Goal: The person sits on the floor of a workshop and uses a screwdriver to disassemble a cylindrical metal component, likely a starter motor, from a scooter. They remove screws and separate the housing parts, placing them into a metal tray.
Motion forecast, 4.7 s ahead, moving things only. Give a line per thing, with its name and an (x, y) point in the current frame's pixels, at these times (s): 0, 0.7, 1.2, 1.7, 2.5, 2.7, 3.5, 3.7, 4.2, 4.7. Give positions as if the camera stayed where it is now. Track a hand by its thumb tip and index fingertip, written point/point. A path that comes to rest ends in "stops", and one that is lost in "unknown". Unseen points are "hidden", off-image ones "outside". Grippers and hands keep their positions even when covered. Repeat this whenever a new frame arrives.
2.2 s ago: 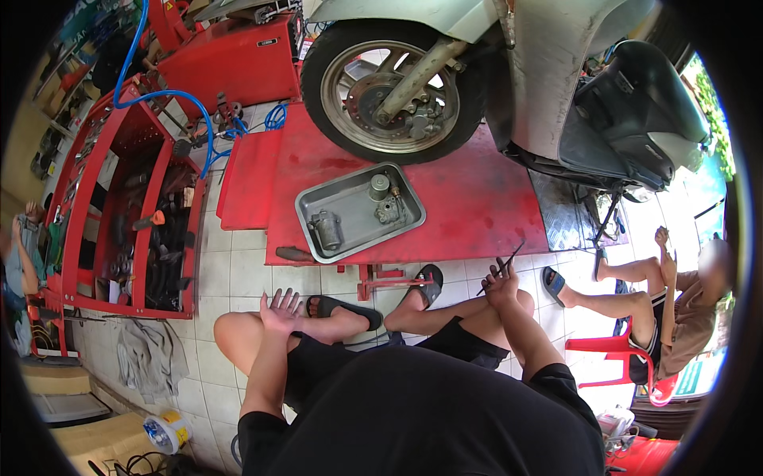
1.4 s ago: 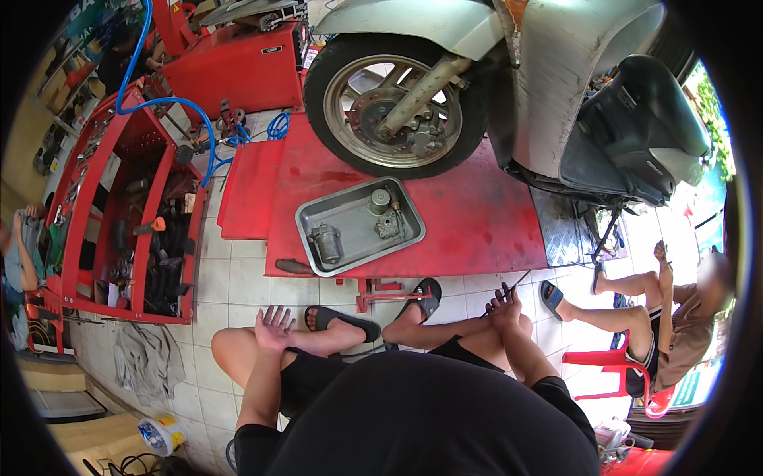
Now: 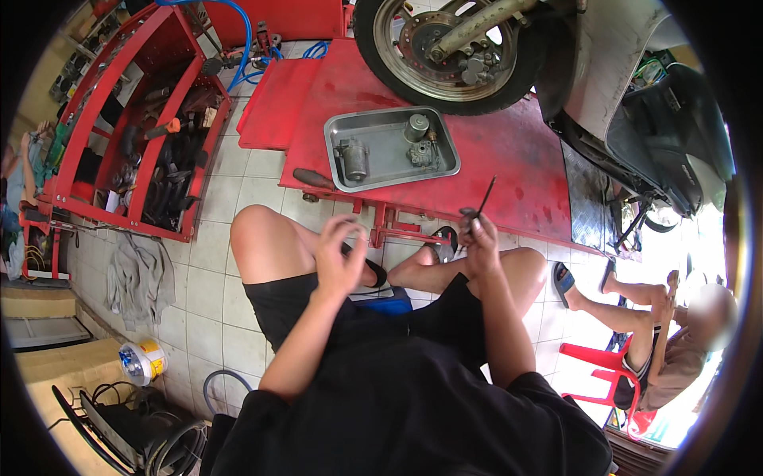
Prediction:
thin black screwdriver: (479, 212) (431, 210) (324, 260) (331, 199) (407, 119) (431, 113) (456, 115) (462, 122) (468, 140) (484, 138)
left hand: (364, 235)/(361, 229) (346, 194)/(338, 187) (192, 221)/(197, 212) (232, 163)/(241, 151) (362, 105)/(368, 106) (395, 124)/(389, 129) (408, 128)/(398, 122) (403, 133)/(398, 119) (396, 149)/(394, 134) (380, 156)/(373, 144)
right hand: (475, 219)/(463, 210) (409, 227)/(407, 221) (319, 274)/(325, 270) (317, 206)/(325, 211) (402, 130)/(410, 121) (429, 122)/(437, 118) (459, 116)/(456, 112) (467, 125)/(461, 117) (486, 151)/(483, 144) (491, 146)/(488, 142)

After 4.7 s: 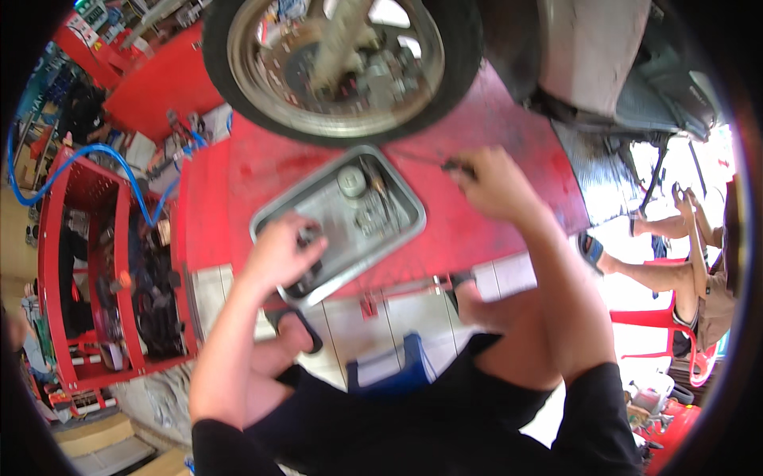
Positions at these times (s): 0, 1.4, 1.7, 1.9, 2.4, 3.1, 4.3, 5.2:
thin black screwdriver: (444, 164) hidden hidden hidden hidden hidden (389, 267) (364, 167)
right hand: (456, 173)/(451, 166) (650, 77)/(639, 34) (589, 78)/(577, 40) (608, 111)/(594, 69) (410, 339)/(406, 333) (381, 368)/(393, 368) (390, 280)/(396, 275) (372, 189)/(377, 185)

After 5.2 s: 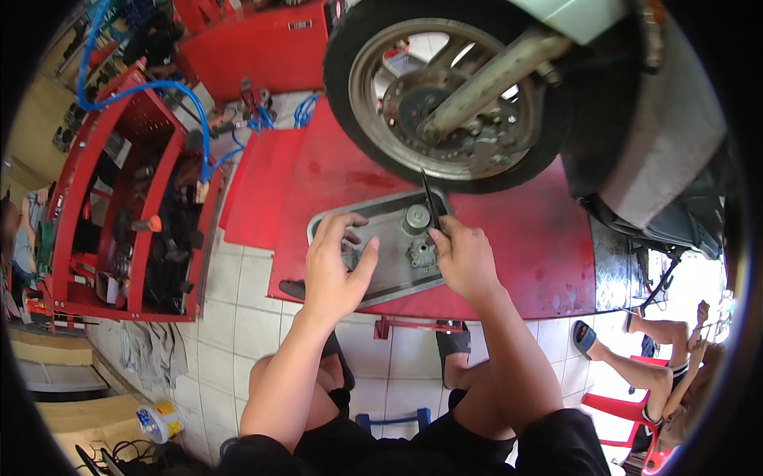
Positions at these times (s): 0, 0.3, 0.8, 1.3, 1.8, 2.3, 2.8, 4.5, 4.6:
thin black screwdriver: (433, 212) (462, 237) (466, 249) (466, 247) (458, 253) (441, 239) (429, 230) (498, 195) (500, 193)
cylindrical metal motor housing: (416, 220) (416, 220) (416, 220) (416, 220) (416, 220) (408, 225) (359, 195) (404, 238) (406, 237)
motor armature with copper windings: (436, 227) (436, 227) (436, 227) (436, 227) (436, 227) (436, 227) (429, 217) (442, 202) (444, 204)
left hand: (375, 240)/(362, 221) (385, 235)/(373, 224) (399, 240)/(390, 227) (404, 243)/(395, 228) (405, 253)/(395, 221) (408, 239)/(396, 212) (343, 208)/(358, 203) (428, 252)/(417, 229) (425, 251)/(414, 226)
right hand: (435, 233)/(438, 230) (464, 250)/(468, 246) (471, 262)/(473, 260) (469, 256)/(471, 256) (458, 262)/(464, 260) (443, 253)/(450, 249) (431, 253)/(434, 249) (481, 200)/(477, 225) (480, 201)/(480, 227)

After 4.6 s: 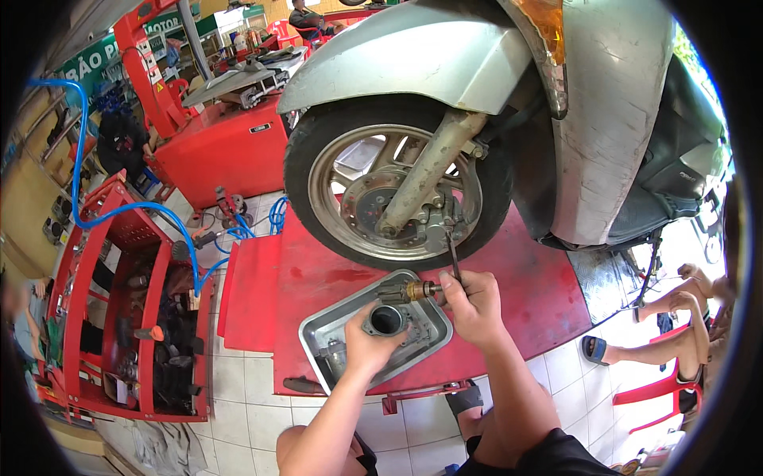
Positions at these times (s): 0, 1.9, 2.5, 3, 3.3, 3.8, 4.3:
thin black screwdriver: (455, 264) (408, 363) (402, 384) (414, 380) (427, 377) (430, 378) (419, 339)
cylindrical metal motor housing: (385, 321) (393, 345) (391, 360) (394, 356) (403, 355) (404, 357) (396, 334)
motor armature with copper windings: (404, 292) (398, 343) (398, 355) (400, 353) (406, 354) (406, 355) (397, 335)
left hand: (406, 328)/(392, 309) (417, 351)/(402, 342) (413, 365)/(403, 350) (413, 361)/(404, 340) (418, 362)/(414, 337) (418, 356)/(413, 341) (412, 343)/(402, 325)
right hand: (438, 277)/(445, 298) (400, 345)/(423, 346) (395, 363)/(417, 359) (400, 345)/(427, 353) (410, 339)/(437, 353) (410, 342)/(431, 353) (407, 320)/(427, 329)

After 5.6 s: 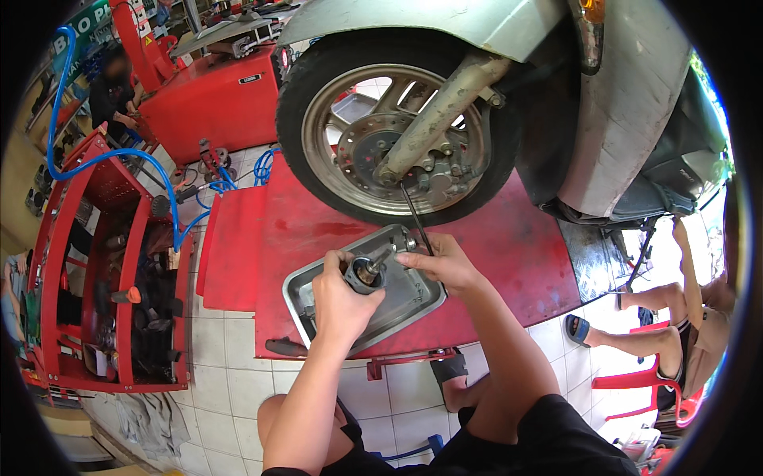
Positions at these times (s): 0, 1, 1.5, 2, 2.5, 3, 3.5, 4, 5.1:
thin black screwdriver: (420, 226) (418, 244) (408, 260) (396, 284) (405, 263) (400, 269) (399, 268) (404, 280) (404, 249)
cylindrical metal motor housing: (362, 275) (375, 281) (381, 288) (386, 297) (389, 292) (388, 295) (386, 293) (357, 281) (359, 289)
motor armature with copper windings: (365, 273) (384, 279) hidden hidden hidden hidden hidden hidden hidden
cast metal motor end cover: (402, 243) (409, 269) (406, 281) (413, 296) (414, 286) (413, 290) (412, 289) (339, 252) (338, 260)
left hand: (377, 287)/(353, 262) (380, 297)/(368, 267) (387, 303)/(377, 273) (397, 314)/(384, 285) (407, 309)/(392, 275) (403, 314)/(389, 278) (402, 311)/(388, 277) (372, 265)/(359, 246) (312, 246)/(352, 253)
right hand: (398, 266)/(399, 254) (415, 301)/(402, 260) (409, 316)/(392, 267) (414, 326)/(394, 270) (410, 322)/(403, 268) (410, 324)/(400, 273) (408, 322)/(398, 265) (416, 291)/(417, 280) (411, 277)/(413, 264)

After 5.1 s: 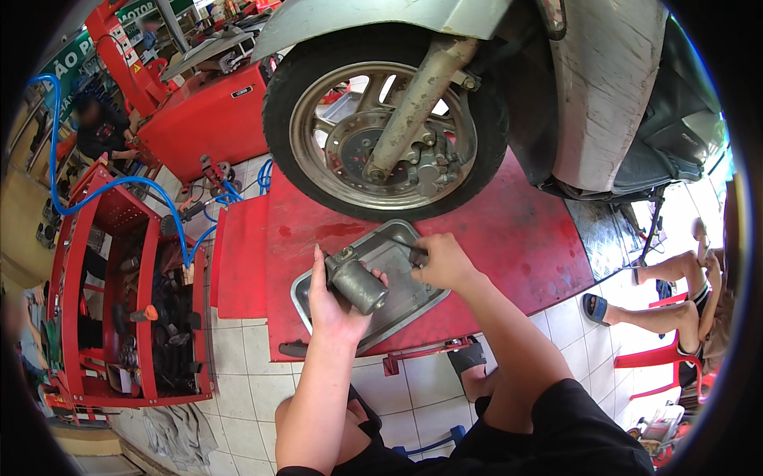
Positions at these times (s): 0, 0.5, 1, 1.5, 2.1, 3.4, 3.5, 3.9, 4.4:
thin black screwdriver: (405, 244) (388, 237) (412, 245) (409, 233) (403, 235) (398, 233) (401, 248) (394, 241) (402, 240)
cylindrical metal motor housing: (360, 288) (369, 290) (379, 287) (385, 289) (384, 288) (390, 288) (389, 291) (385, 290) (367, 288)
cast metal motor end cover: (339, 262) (350, 262) (361, 261) (365, 264) (366, 264) (369, 266) (368, 268) (364, 269) (343, 265)
left hand: (311, 250)/(350, 253) (321, 252)/(365, 252) (336, 251)/(377, 249) (339, 252)/(379, 246) (339, 255)/(378, 249) (346, 262)/(382, 252) (345, 262)/(382, 252) (340, 262)/(377, 253) (314, 260)/(354, 254)
right hand: (414, 271)/(416, 258) (384, 267)/(380, 260) (391, 265)/(392, 257) (388, 262)/(388, 259) (386, 263)/(394, 263) (384, 265)/(395, 261) (385, 266)/(396, 263) (384, 265)/(393, 265) (396, 259)/(397, 250)

